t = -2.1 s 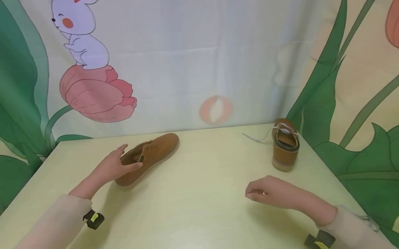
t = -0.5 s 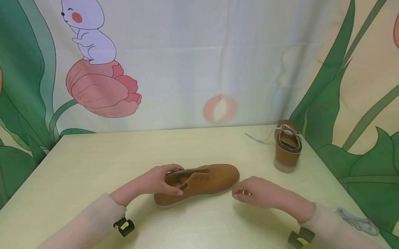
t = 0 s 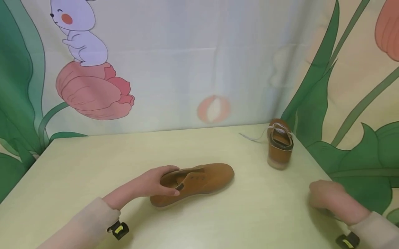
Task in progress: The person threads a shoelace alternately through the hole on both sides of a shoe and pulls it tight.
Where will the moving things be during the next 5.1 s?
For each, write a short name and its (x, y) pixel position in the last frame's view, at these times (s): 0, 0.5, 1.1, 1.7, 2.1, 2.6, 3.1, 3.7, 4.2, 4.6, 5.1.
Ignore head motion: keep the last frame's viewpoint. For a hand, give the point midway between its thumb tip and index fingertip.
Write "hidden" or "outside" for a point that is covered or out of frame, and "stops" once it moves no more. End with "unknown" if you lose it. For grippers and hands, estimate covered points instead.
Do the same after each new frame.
white shoelace: hidden hidden (259, 207) (249, 204) (237, 199) (229, 199) (206, 186) (209, 186) (208, 185) stops
left hand: (177, 174) (182, 171) (189, 175) (189, 175) (189, 177) (189, 176) (189, 176) (188, 161) (184, 158) (184, 157) (186, 164)

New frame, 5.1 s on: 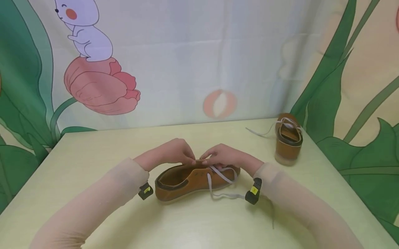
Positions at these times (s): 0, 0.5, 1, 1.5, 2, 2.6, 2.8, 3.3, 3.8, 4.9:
left hand: (191, 159) (191, 159) (191, 159) (188, 158) (188, 159) (191, 168) (189, 169) (190, 171) (189, 175) (185, 171)
right hand: (198, 157) (214, 117) (224, 89) (213, 92) (212, 97) (209, 124) (209, 154) (202, 170) (196, 167) (220, 168)

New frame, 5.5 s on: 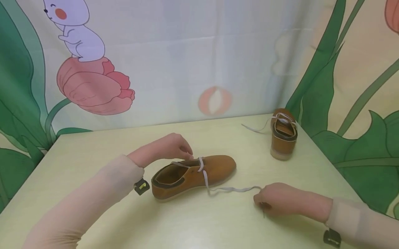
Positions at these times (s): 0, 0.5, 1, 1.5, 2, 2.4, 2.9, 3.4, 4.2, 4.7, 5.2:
white shoelace: (206, 180) (206, 178) (206, 175) (206, 175) (206, 175) (206, 175) (205, 175) (200, 164) (199, 163) (201, 162) (200, 166)
left hand: (188, 154) (187, 158) (187, 156) (187, 156) (187, 156) (184, 156) (182, 155) (182, 155) (183, 168) stops
right hand: (252, 199) (243, 177) (201, 145) (191, 152) (191, 151) (190, 153) (189, 154) (189, 124) (191, 147) (214, 117) (189, 158)

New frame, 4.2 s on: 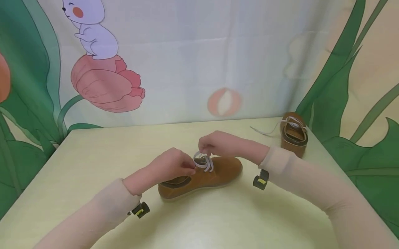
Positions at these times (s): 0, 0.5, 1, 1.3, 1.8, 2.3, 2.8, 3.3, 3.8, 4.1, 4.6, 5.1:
white shoelace: (206, 163) (209, 162) (208, 166) (209, 168) (207, 165) (204, 162) (203, 185) (201, 177) (201, 172) (203, 168) stops
left hand: (191, 168) (190, 167) (190, 167) (191, 166) (188, 167) (188, 169) (180, 162) (169, 166) (168, 166) (178, 158) (188, 157) (189, 154)
right hand: (199, 148) (223, 118) (197, 158) (195, 160) (193, 168) (195, 133) (195, 174) (183, 159) (182, 138) (198, 120) (204, 141) (201, 155)

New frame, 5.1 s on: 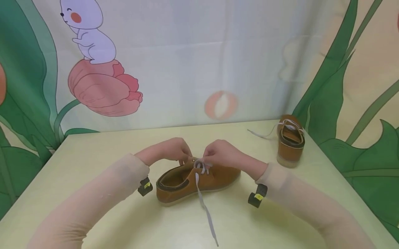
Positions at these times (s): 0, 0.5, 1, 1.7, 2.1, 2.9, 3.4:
brown leather shoe: (199, 181) (199, 180) (198, 181) (198, 181) (199, 181) (216, 165) hidden
white shoelace: (199, 170) (199, 175) (199, 171) (199, 171) (200, 172) (222, 156) (222, 156)
left hand: (187, 157) (184, 157) (182, 160) (185, 163) (173, 175) (197, 166) unknown
right hand: (199, 158) (195, 159) (189, 145) (184, 125) (188, 144) (234, 167) unknown

